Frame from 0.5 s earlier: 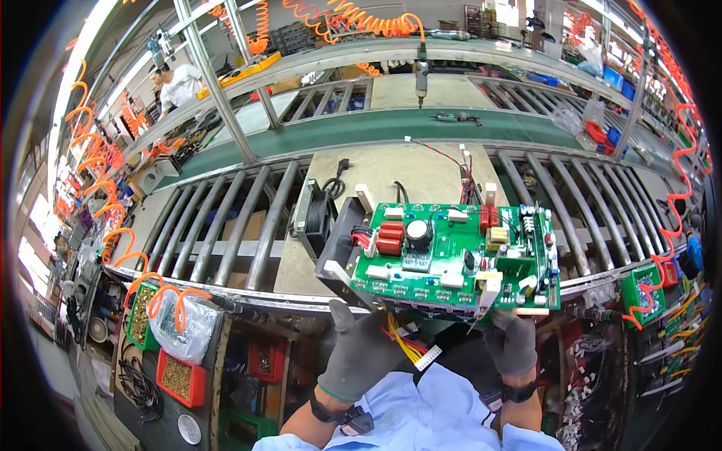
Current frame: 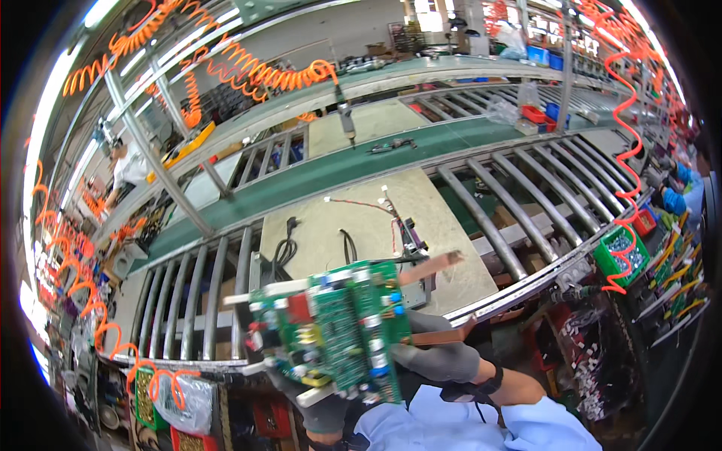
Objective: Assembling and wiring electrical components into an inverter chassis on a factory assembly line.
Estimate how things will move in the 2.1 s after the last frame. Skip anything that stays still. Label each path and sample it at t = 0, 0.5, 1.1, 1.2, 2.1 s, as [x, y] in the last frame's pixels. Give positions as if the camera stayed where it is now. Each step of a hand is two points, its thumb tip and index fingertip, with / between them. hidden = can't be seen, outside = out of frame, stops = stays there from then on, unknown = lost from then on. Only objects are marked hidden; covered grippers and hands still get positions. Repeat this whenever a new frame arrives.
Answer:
green circuit board assembly with copper bars: [327, 330] [263, 330] [254, 314] [262, 309] [305, 258]
red and black wire bundle with white connectors: [396, 221] [396, 221] [382, 238] [383, 235] [421, 196]
left hand: [264, 365]/[298, 327] [288, 363]/[256, 354] [303, 345]/[268, 334] [300, 346]/[271, 334] [246, 312]/[273, 280]
right hand: [392, 348]/[378, 328] [412, 249]/[407, 192] [389, 250]/[370, 218] [386, 238]/[368, 212] [418, 199]/[418, 178]

